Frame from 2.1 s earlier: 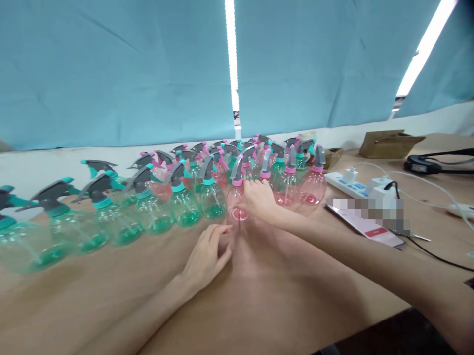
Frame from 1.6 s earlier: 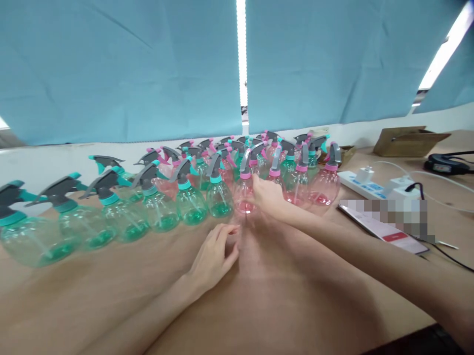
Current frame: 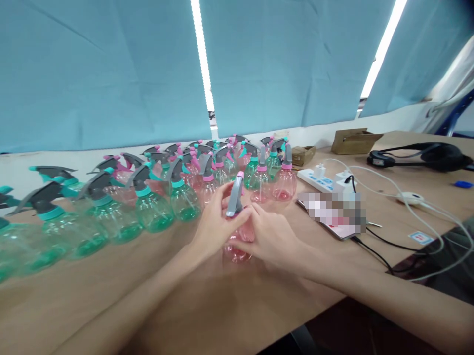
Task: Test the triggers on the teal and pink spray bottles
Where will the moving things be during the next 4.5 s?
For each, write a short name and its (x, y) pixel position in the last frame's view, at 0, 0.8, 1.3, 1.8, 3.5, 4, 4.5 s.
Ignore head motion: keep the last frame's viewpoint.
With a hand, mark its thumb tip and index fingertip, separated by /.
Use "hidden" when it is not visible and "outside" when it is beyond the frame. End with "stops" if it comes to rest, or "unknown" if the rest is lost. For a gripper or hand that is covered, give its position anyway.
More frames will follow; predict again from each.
pink spray bottle with grey head: (238, 223) (206, 229) (210, 224) (209, 225) hidden (207, 227) (208, 227)
left hand: (247, 209)/(237, 185) (211, 211)/(215, 204) (217, 214)/(219, 212) (216, 216)/(220, 209) unknown
right hand: (228, 241)/(239, 217) (247, 226)/(243, 224) (240, 232)/(236, 219) unknown

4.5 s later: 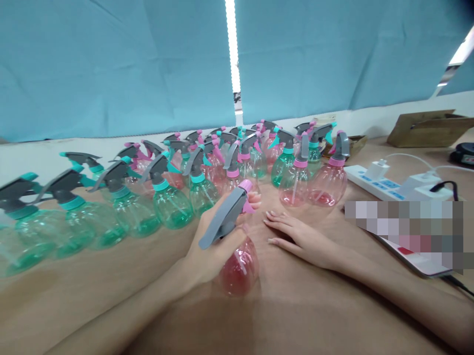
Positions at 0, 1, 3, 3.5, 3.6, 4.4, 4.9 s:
right hand: (271, 244)/(262, 222) (270, 243)/(263, 222) (273, 249)/(264, 225) (274, 252)/(266, 220) (275, 254)/(266, 220) (276, 242)/(269, 220) (276, 244)/(269, 219)

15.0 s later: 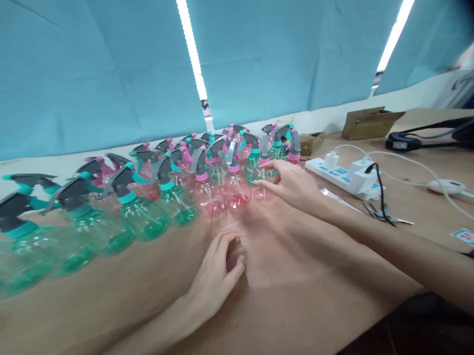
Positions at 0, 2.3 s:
pink spray bottle with grey head: (264, 171) (192, 260)
left hand: (238, 257)/(242, 239) (196, 235)/(193, 239)
right hand: (258, 182)/(260, 170) (217, 259)/(214, 238)

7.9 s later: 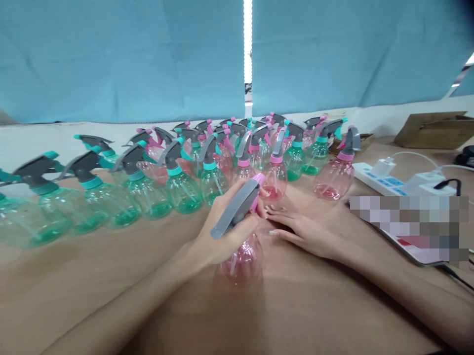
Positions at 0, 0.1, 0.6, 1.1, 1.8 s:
left hand: (256, 217)/(259, 213) (256, 218)/(260, 215) (255, 214)/(259, 207) (252, 215)/(264, 190) (252, 215)/(256, 203)

